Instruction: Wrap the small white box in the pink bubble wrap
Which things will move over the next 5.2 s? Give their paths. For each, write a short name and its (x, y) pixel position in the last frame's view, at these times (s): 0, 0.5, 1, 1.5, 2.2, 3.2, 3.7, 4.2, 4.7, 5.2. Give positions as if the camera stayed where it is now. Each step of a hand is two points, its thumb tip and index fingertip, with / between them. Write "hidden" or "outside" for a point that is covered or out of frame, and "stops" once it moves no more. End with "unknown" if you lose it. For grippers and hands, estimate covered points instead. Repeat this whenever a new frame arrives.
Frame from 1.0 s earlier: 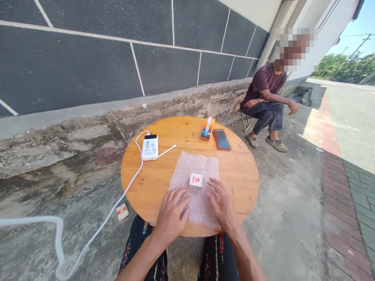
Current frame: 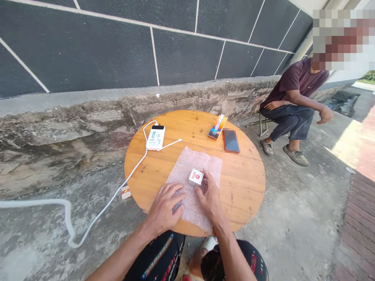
pink bubble wrap sheet: (195, 187) (195, 187) (195, 187) (195, 187) (190, 182) (196, 171) (198, 170) (197, 168) stops
left hand: (179, 205)/(187, 197) (179, 204)/(187, 197) (179, 203)/(185, 197) (178, 204)/(185, 199) (176, 203)/(184, 194) (187, 181)/(190, 182) (192, 176)/(194, 177) (190, 177)/(194, 167) (185, 170)/(189, 164) (171, 174)/(172, 164)
right hand: (199, 188)/(203, 170) (198, 188)/(200, 173) (196, 189)/(199, 173) (196, 189)/(195, 175) (193, 226)/(187, 217) (210, 194)/(211, 186) (217, 186)/(219, 178) (197, 189)/(193, 181) stops

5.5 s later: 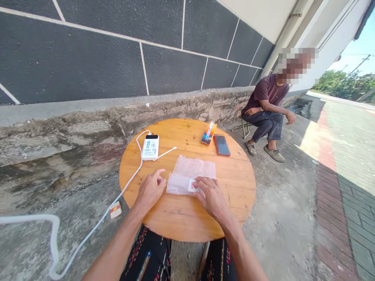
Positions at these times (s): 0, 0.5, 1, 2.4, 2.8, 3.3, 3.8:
pink bubble wrap sheet: (192, 175) (193, 175) (194, 174) (199, 174) stops
left hand: (165, 180)/(166, 172) (177, 184)/(175, 182) (182, 184)/(180, 186) (187, 181)/(186, 183) (190, 183)/(191, 185) (194, 185)/(194, 187) (190, 190)/(197, 190)
right hand: (197, 192)/(193, 186) (198, 192)/(193, 187) (198, 192)/(193, 187) (197, 192)/(194, 188) (197, 192)/(194, 187) (198, 191)/(194, 178) (198, 191)/(196, 174)

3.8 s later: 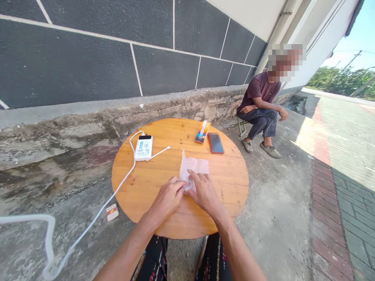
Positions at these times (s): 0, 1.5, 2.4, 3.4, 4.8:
pink bubble wrap sheet: (193, 173) (193, 175) (194, 175) (192, 174) (185, 171)
left hand: (182, 188)/(189, 187) (182, 189)/(188, 192) (184, 193)/(192, 195) (184, 193)/(193, 193) (186, 188)/(191, 190)
right hand: (190, 189)/(187, 172) (204, 182)/(206, 189) (204, 185)/(205, 188) (198, 176)/(202, 181) (193, 180)/(192, 171)

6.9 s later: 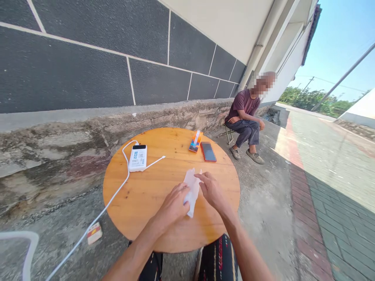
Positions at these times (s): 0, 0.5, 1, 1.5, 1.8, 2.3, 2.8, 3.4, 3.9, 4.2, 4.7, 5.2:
small white box with red logo: hidden hidden hidden (187, 202) (187, 203) (186, 210) (185, 213) (186, 203) (185, 203) (184, 203) stops
pink bubble wrap sheet: (191, 191) (190, 194) (190, 197) (190, 191) (191, 192) (190, 198) (187, 200) (186, 196) (186, 194) (185, 193) (185, 196) (184, 198)
left hand: (185, 202)/(193, 193) (184, 202)/(190, 203) (184, 202)/(193, 200) (187, 201)/(193, 201) (185, 202)/(193, 201) (183, 209)/(191, 208) (184, 212)/(190, 209) (184, 191)/(187, 199) (183, 206)/(189, 196) (183, 205)/(187, 199) (181, 190)/(186, 193) (178, 190)/(180, 195)
right hand: (202, 183)/(194, 177) (198, 180)/(192, 183) (193, 184)/(186, 184) (194, 200)/(191, 194) (188, 220)/(191, 198) (189, 221)/(188, 205) (191, 226)/(188, 208) (189, 203)/(187, 202) (191, 199)/(187, 197) (187, 205)/(186, 200) (186, 213)/(186, 201) (188, 214)/(185, 201)

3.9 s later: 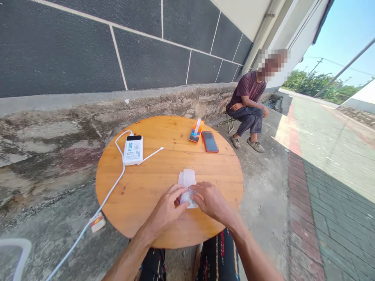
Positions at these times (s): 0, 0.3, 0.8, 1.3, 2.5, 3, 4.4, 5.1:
small white box with red logo: (187, 198) (186, 199) (186, 200) (186, 201) (184, 190) (188, 185) (188, 196) (189, 196)
left hand: (185, 202)/(191, 191) (184, 202)/(190, 195) (183, 187)/(188, 189) (180, 184)/(181, 190) (175, 183)/(175, 187) (185, 190)/(189, 178) (184, 202)/(187, 189) (184, 203)/(187, 190)
right hand: (194, 194)/(189, 192) (189, 201)/(188, 196) (189, 209)/(188, 196) (190, 210)/(187, 197) (185, 194)/(192, 190) (187, 185)/(187, 177) (189, 180)/(191, 183) (189, 177)/(188, 178)

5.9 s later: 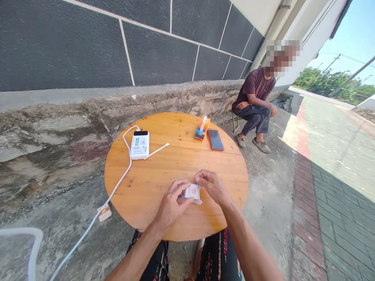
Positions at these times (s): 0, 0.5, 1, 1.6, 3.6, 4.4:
left hand: (189, 198)/(193, 186) (188, 198)/(189, 185) (190, 198)/(191, 186) (183, 201)/(184, 184) (181, 191)/(182, 177) (179, 191)/(185, 180)
right hand: (196, 179)/(196, 182) (198, 188)/(193, 193) (218, 215)/(209, 205) (198, 206)/(201, 189) (196, 197)/(200, 181) (199, 194)/(199, 180)

